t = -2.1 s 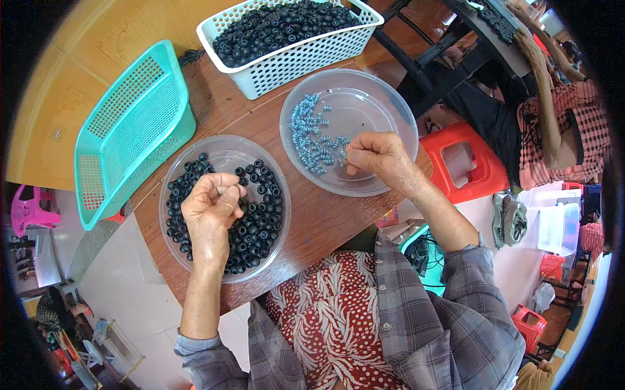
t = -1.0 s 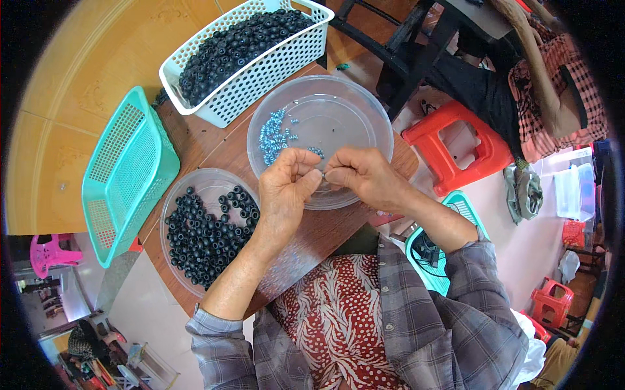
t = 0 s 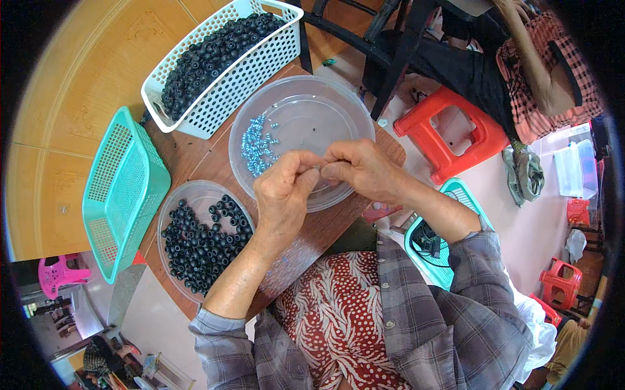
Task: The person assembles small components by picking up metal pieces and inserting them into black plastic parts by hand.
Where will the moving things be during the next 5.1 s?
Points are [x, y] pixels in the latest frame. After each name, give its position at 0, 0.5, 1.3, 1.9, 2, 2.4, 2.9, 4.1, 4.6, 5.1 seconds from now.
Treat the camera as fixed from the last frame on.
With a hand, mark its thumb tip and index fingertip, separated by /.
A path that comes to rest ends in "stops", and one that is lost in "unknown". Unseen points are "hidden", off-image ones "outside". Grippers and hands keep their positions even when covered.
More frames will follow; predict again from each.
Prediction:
small metal spring: [321, 169] [325, 163] [327, 160] [330, 157] [332, 153] [330, 159] [323, 162] [331, 156] stops
left hand: [316, 175]/[316, 162] [313, 155]/[315, 150] [299, 174]/[301, 160] [318, 177]/[319, 160] [318, 175]/[320, 161] [316, 171]/[314, 138] [319, 172]/[315, 142] [298, 175]/[300, 151] [292, 183]/[297, 174] [299, 175]/[304, 160]
right hand: [326, 174]/[328, 176] [333, 168]/[335, 157] [339, 161]/[333, 156] [338, 160]/[336, 152] [341, 155]/[339, 148] [342, 160]/[343, 157] [329, 152]/[332, 165] [342, 159]/[336, 149] [330, 159]/[327, 153] [335, 159]/[336, 153]

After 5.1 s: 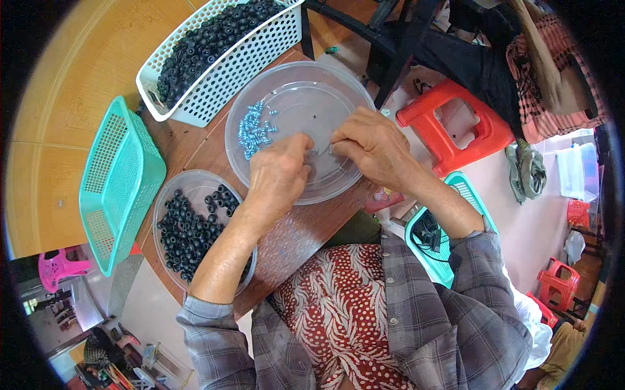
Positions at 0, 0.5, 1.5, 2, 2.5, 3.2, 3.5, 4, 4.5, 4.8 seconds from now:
small metal spring: [331, 149] [317, 158] [319, 155] [321, 164] [318, 161] [322, 157] [319, 160] [324, 151] stops
left hand: [300, 165]/[306, 150] [315, 164]/[309, 131] [315, 164]/[312, 139] [318, 154]/[311, 144] [310, 155]/[303, 141] [314, 152]/[306, 139] [312, 149]/[306, 136] [323, 164]/[315, 139] [320, 162]/[309, 139] [322, 155]/[310, 137]
right hand: [339, 150]/[340, 143] [320, 152]/[321, 165] [324, 157]/[328, 161] [328, 167]/[333, 164] [326, 164]/[329, 157] [329, 164]/[329, 157] [326, 164]/[325, 158] [331, 150]/[330, 150] [329, 155]/[326, 152] [330, 158]/[326, 150]

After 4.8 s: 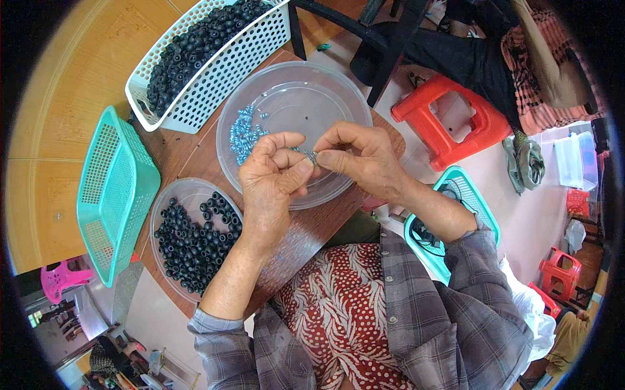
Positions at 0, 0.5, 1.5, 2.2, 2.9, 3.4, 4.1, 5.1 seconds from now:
left hand: [312, 159]/[299, 141] [311, 165]/[307, 144] [309, 162]/[308, 146] [305, 160]/[300, 143] [307, 154]/[306, 143] [305, 158]/[308, 150] [315, 166]/[313, 159] [259, 166]/[256, 158]
right hand: [321, 161]/[317, 153] [321, 157]/[321, 156] [322, 156]/[320, 157] [318, 165]/[316, 161] [324, 162]/[320, 151] [324, 165]/[323, 161] [335, 159]/[331, 151] [309, 155]/[300, 151]

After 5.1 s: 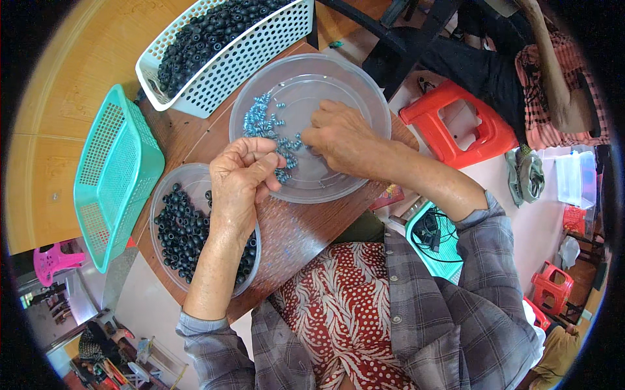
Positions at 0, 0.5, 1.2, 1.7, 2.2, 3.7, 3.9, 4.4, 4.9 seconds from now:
small metal spring: hidden hidden hidden [314, 136] [319, 146] [319, 141] [326, 139] [329, 138] [330, 133]
left hand: [275, 156]/[272, 148] [284, 151]/[279, 140] [314, 149]/[306, 138] [314, 151]/[304, 131] [315, 155]/[311, 138] [312, 133]/[310, 125] [316, 133]/[316, 124] [321, 146]/[316, 121] [324, 134]/[321, 122]
right hand: [323, 149]/[315, 145] [314, 151]/[315, 142] [321, 158]/[319, 149] [322, 139]/[325, 158] [327, 137]/[332, 156] [343, 136]/[342, 128] [337, 143]/[339, 144] [336, 138]/[335, 143] [339, 134]/[339, 135]

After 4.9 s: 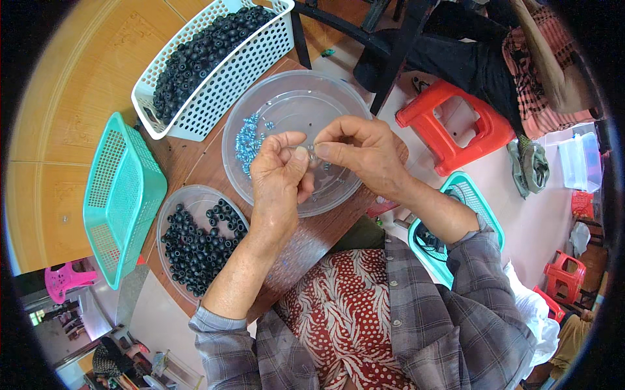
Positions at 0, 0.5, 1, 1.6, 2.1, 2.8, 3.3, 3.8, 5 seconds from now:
left hand: [306, 151]/[303, 140] [305, 156]/[298, 138] [258, 158]/[258, 143] [285, 168]/[280, 151] [296, 162]/[291, 147] [292, 150]/[291, 142] [295, 148]/[293, 138] [294, 149]/[286, 136] [298, 152]/[293, 140]
right hand: [320, 151]/[320, 151] [328, 146]/[324, 137] [308, 151]/[301, 144] [308, 155]/[312, 153] [306, 156]/[309, 161] [306, 153]/[306, 152] [308, 156]/[307, 154] [308, 149]/[311, 159] [311, 161]/[312, 158]

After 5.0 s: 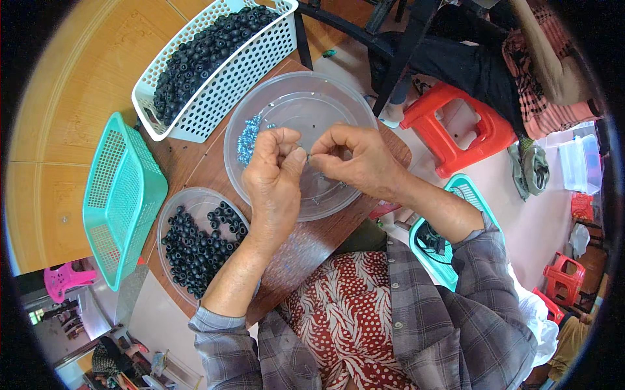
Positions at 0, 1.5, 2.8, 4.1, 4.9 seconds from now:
left hand: [302, 154]/[297, 141] [302, 157]/[302, 153] [303, 156]/[295, 141] [310, 144]/[299, 126] [303, 151]/[295, 135]
right hand: [315, 163]/[316, 160] [319, 157]/[314, 146] [316, 150]/[317, 158] [337, 135]/[333, 129] [318, 149]/[319, 160]

